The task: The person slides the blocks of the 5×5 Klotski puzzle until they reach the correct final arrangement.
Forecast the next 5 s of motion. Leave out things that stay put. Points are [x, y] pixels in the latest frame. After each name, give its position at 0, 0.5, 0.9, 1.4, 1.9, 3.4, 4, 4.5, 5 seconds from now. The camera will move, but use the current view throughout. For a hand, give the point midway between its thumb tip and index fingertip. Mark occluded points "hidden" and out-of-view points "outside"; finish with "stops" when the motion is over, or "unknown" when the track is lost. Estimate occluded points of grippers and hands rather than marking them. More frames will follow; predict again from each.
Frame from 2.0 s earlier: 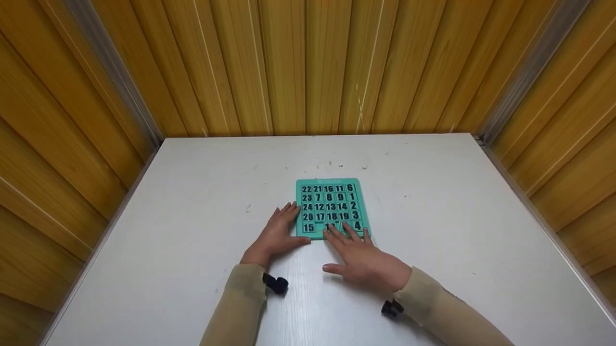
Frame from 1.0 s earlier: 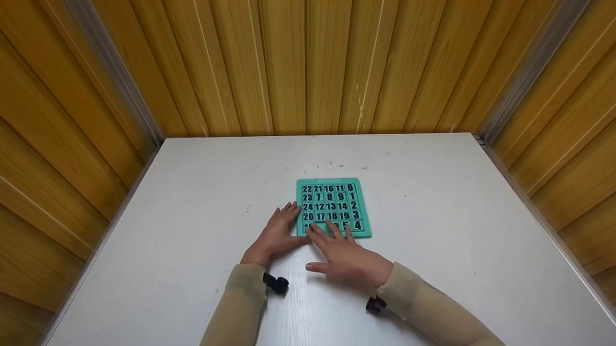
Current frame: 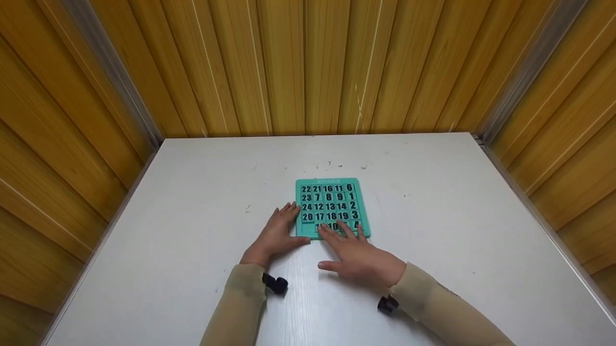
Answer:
right hand: [323, 249] [315, 234] unknown

